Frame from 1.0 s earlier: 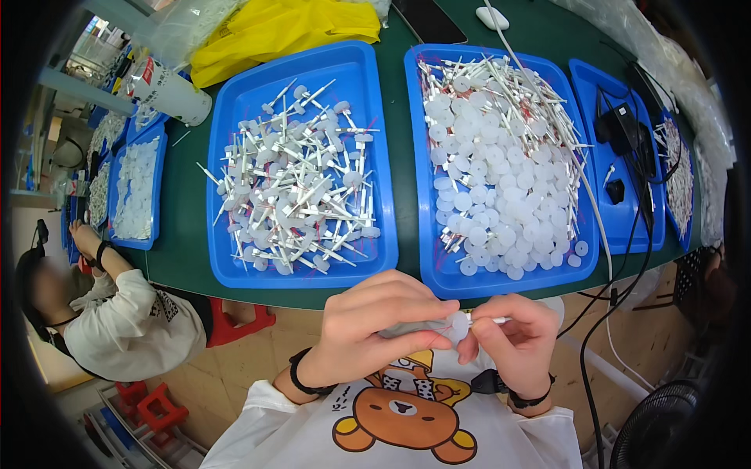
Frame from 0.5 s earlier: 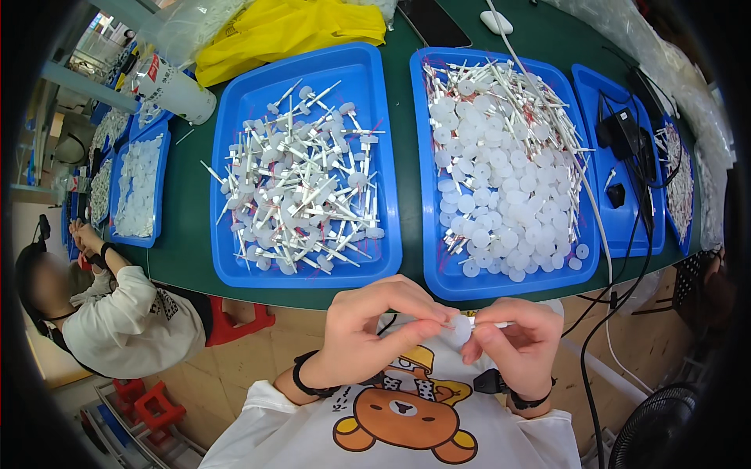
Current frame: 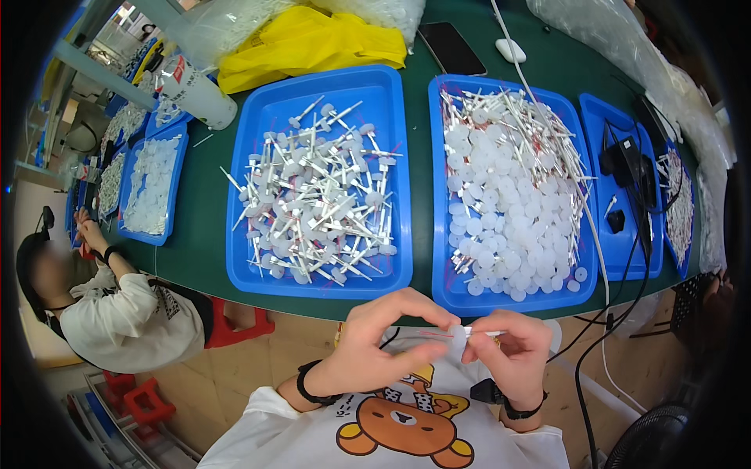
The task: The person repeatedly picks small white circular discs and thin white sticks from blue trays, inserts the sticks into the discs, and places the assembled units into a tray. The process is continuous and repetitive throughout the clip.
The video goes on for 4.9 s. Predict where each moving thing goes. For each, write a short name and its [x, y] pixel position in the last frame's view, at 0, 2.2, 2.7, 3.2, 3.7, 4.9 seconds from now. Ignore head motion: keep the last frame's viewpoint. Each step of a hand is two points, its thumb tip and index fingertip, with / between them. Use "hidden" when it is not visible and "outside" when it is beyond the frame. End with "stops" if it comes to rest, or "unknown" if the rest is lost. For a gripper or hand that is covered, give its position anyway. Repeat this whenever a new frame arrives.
white plastic disc: hidden [419, 281] [420, 287] [437, 299] [446, 325] hidden
thin white stick with red wires: hidden [494, 298] [464, 299] [464, 305] [471, 326] hidden
left hand: [445, 349]/[441, 320] [415, 295]/[420, 263] [417, 298]/[423, 266] [434, 317]/[435, 285] [442, 338]/[445, 309] [441, 288]/[449, 267]
right hand: [465, 340]/[463, 330] [471, 299]/[479, 286] [465, 325]/[454, 296] [467, 330]/[456, 304] [455, 332]/[464, 319] [501, 282]/[508, 259]

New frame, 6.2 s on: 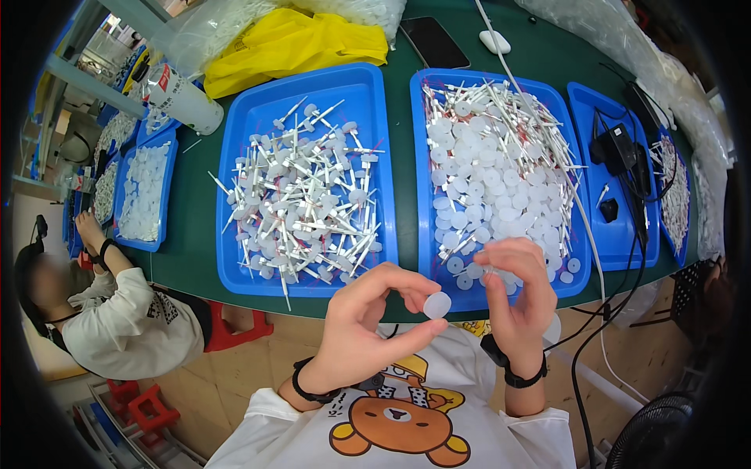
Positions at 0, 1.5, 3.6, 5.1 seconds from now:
thin white stick with red wires: [493, 271] [484, 328] [450, 316] hidden
left hand: [439, 329]/[431, 291] [444, 336]/[444, 300] [430, 329]/[427, 302] [427, 292]/[429, 276]
right hand: [474, 277]/[486, 263] [473, 347]/[466, 326] [451, 322]/[451, 300] [489, 279]/[488, 264]

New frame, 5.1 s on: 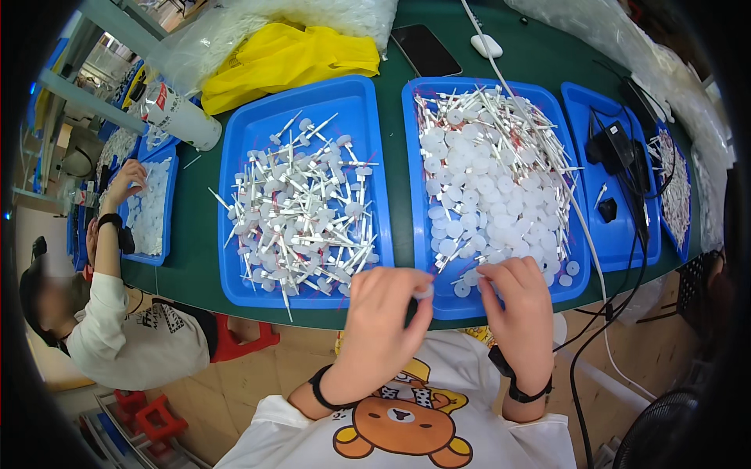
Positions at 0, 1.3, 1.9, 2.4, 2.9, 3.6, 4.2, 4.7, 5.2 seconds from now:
white plastic disc: [422, 291] [397, 286] [413, 300] [431, 317] [437, 337] [434, 321] hidden hidden hidden
thin white stick with red wires: hidden [462, 278] [459, 294] [450, 317] [458, 339] [444, 319] hidden hidden hidden
left hand: [425, 300]/[426, 285] [391, 298]/[388, 273] [406, 313]/[401, 284] [425, 331]/[426, 292] [433, 349]/[439, 321] [428, 335]/[431, 306] [374, 279]/[376, 257] [444, 269]/[457, 248] [410, 289]/[402, 272]
right hand: [487, 285]/[485, 271] [453, 289]/[456, 274] [460, 308]/[454, 295] [455, 338]/[451, 314] [453, 347]/[453, 328] [443, 329]/[448, 284] [491, 285]/[489, 267] [487, 287]/[481, 267] [467, 283]/[458, 266]

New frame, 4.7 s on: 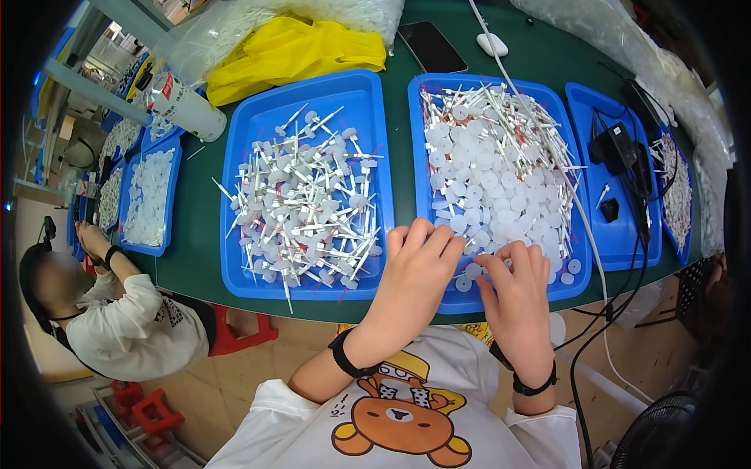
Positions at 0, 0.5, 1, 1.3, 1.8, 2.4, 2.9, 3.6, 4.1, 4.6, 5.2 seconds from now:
white plastic disc: hidden [412, 273] [391, 280] [396, 281] [408, 291] [414, 294] [419, 302] [423, 309] [427, 315] [442, 329] [438, 333]
thin white stick with red wires: [454, 251] [454, 251] [450, 249] [469, 260] [455, 299] [457, 307] [467, 315] [476, 316] [477, 321] [459, 330] [454, 331]
left hand: [446, 264]/[460, 243] [412, 282]/[405, 264] [402, 294]/[391, 269] [404, 299]/[384, 272] [414, 312]/[399, 282] [414, 314]/[408, 280] [415, 322]/[420, 284] [422, 330]/[424, 292] [428, 339]/[426, 303] [442, 348]/[440, 319] [436, 339]/[434, 322]
right hand: [488, 283]/[483, 262] [469, 278]/[460, 261] [458, 266]/[453, 253] [460, 268]/[468, 260] [457, 316]/[452, 295] [455, 319]/[454, 303] [463, 331]/[458, 314] [467, 336]/[461, 318] [464, 338]/[460, 323] [462, 343]/[462, 319] [449, 340]/[446, 328]

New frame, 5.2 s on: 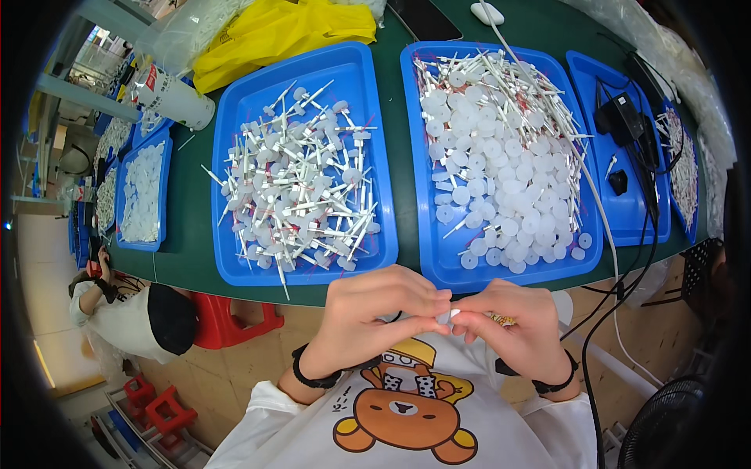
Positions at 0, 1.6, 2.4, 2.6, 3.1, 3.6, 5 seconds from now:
white plastic disc: [444, 317] [446, 312] [363, 266] hidden hidden hidden hidden
thin white stick with red wires: [461, 314] [469, 305] [391, 254] hidden hidden hidden hidden
thin white stick with red wires: [454, 230] [454, 230] [454, 230] [454, 230] [454, 230] hidden [508, 319]
left hand: [442, 323]/[439, 304] [445, 331]/[445, 296] [372, 276]/[355, 247] [269, 221]/[243, 196] [406, 265]/[406, 239] [476, 264]/[484, 230] [425, 307]/[438, 266]
right hand: [456, 323]/[452, 310] [459, 313]/[463, 296] [471, 296]/[467, 267] [483, 293]/[478, 267] [517, 272]/[517, 252] [514, 274]/[515, 260] [493, 325]/[497, 314]

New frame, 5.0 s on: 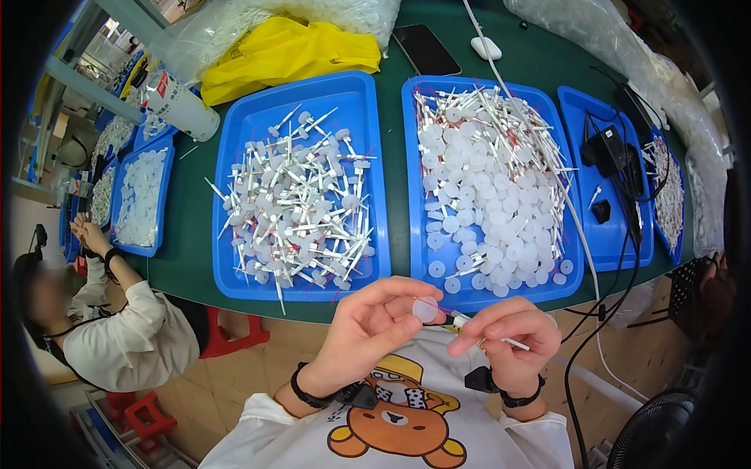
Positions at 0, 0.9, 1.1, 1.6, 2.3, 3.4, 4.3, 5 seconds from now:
white plastic disc: [425, 308] [424, 314] [435, 318] [444, 330] [437, 340] hidden hidden hidden
thin white stick with red wires: [490, 334] [502, 322] [489, 328] [494, 322] [466, 335] hidden hidden hidden
thin white stick with red wires: [468, 272] [468, 272] [468, 272] [468, 272] [468, 272] [468, 272] [459, 270] [521, 298]
left hand: [415, 324]/[428, 287] [414, 330]/[431, 298] [425, 336]/[441, 300] [442, 350]/[441, 314] [427, 355]/[439, 326] [328, 243]/[323, 215] [428, 293]/[440, 272] [417, 307]/[426, 271]
right hand: [477, 341]/[480, 331] [488, 329]/[489, 321] [473, 332]/[477, 323] [463, 334]/[483, 318] [453, 342]/[468, 331] [465, 305]/[469, 286] [473, 281]/[472, 272] [520, 304]/[538, 292]

